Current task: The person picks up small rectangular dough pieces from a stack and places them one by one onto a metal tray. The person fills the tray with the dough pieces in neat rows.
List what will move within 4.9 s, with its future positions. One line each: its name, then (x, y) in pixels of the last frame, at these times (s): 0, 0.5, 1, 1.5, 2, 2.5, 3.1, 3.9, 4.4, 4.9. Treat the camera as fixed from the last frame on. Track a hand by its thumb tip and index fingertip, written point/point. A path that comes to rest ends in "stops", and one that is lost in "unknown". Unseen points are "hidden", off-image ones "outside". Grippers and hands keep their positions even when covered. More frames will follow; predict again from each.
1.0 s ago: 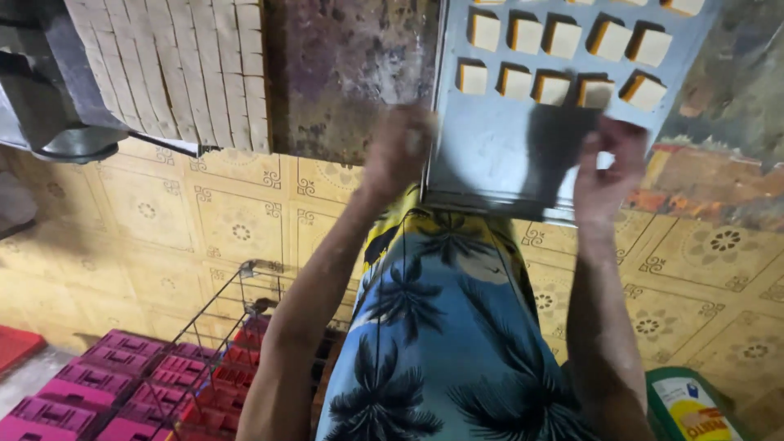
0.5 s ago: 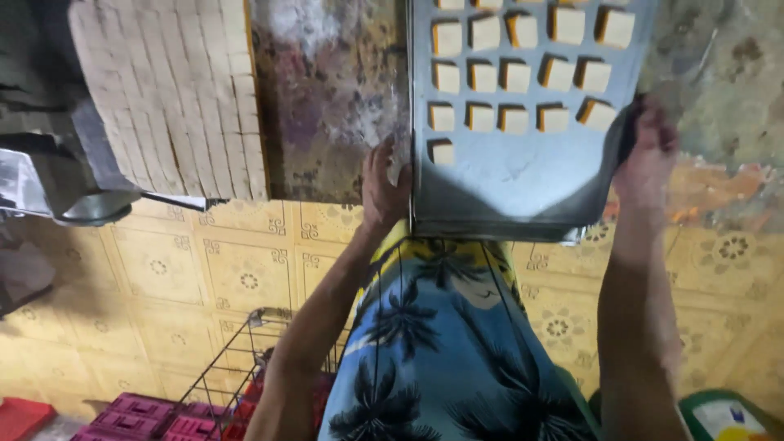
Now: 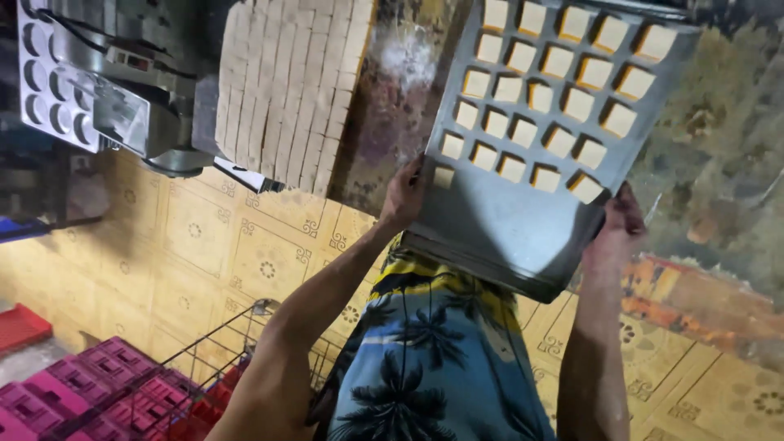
small dough piece: hidden hidden (392, 12) (394, 44) (399, 168) (447, 207) (475, 175) stops
small dough piece: hidden hidden hidden (375, 34) (388, 154) (428, 183) (494, 202) (501, 184) stops
small dough piece: hidden hidden hidden hidden (378, 147) (411, 176) (442, 195) (529, 195) stops
small dough piece: hidden hidden hidden hidden hidden hidden hidden hidden (374, 43) (371, 86)
small dough piece: hidden hidden hidden hidden hidden hidden hidden hidden (340, 49) (328, 61)
left hand: (424, 171)/(425, 154) (335, 30)/outside outside outside (351, 130)/(364, 119) (418, 183)/(415, 167) (437, 199)/(439, 187) (369, 149)/(373, 145) (321, 69)/(325, 34) (324, 65)/(325, 59)
right hand: (608, 203)/(618, 185) (392, 37)/(392, 11) outside (343, 15)/outside (350, 138)/(370, 123) (424, 203)/(431, 192) (476, 204)/(483, 200) (445, 201)/(443, 198) (337, 34)/(351, 23) (324, 69)/(333, 52)

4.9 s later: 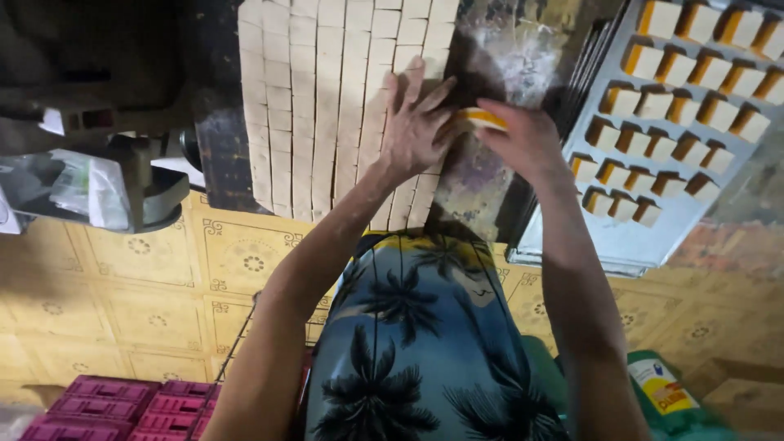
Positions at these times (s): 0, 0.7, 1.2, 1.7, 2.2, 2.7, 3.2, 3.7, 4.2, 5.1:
small dough piece: (490, 120) (528, 221) (630, 256) (681, 220) stops
small dough piece: (470, 116) (512, 214) (547, 240) (567, 269) (557, 245) (551, 230) stops
small dough piece: hidden (492, 204) (531, 233) (545, 254) (527, 249) (582, 236) stops
small dough piece: hidden hidden hidden hidden hidden hidden (454, 130) (460, 173) (530, 260) (645, 285)
short strip of dough pieces: hidden hidden hidden hidden hidden hidden (438, 160) (435, 172) (504, 247) (603, 293)
left hand: (469, 125)/(463, 113) (519, 220)/(516, 201) (580, 272)/(578, 251) (580, 287)/(578, 271) (552, 284)/(552, 265) (534, 269)/(545, 258) (418, 173)/(429, 150) (447, 177)/(444, 166) (511, 261)/(511, 238) (613, 293)/(608, 273)
right hand: (481, 136)/(480, 106) (544, 240)/(553, 218) (645, 279)/(667, 272) (630, 304)/(630, 296) (583, 277)/(594, 270) (591, 284)/(594, 276) (447, 136)/(460, 119) (452, 195)/(449, 172) (511, 264)/(516, 238) (641, 303)/(650, 303)

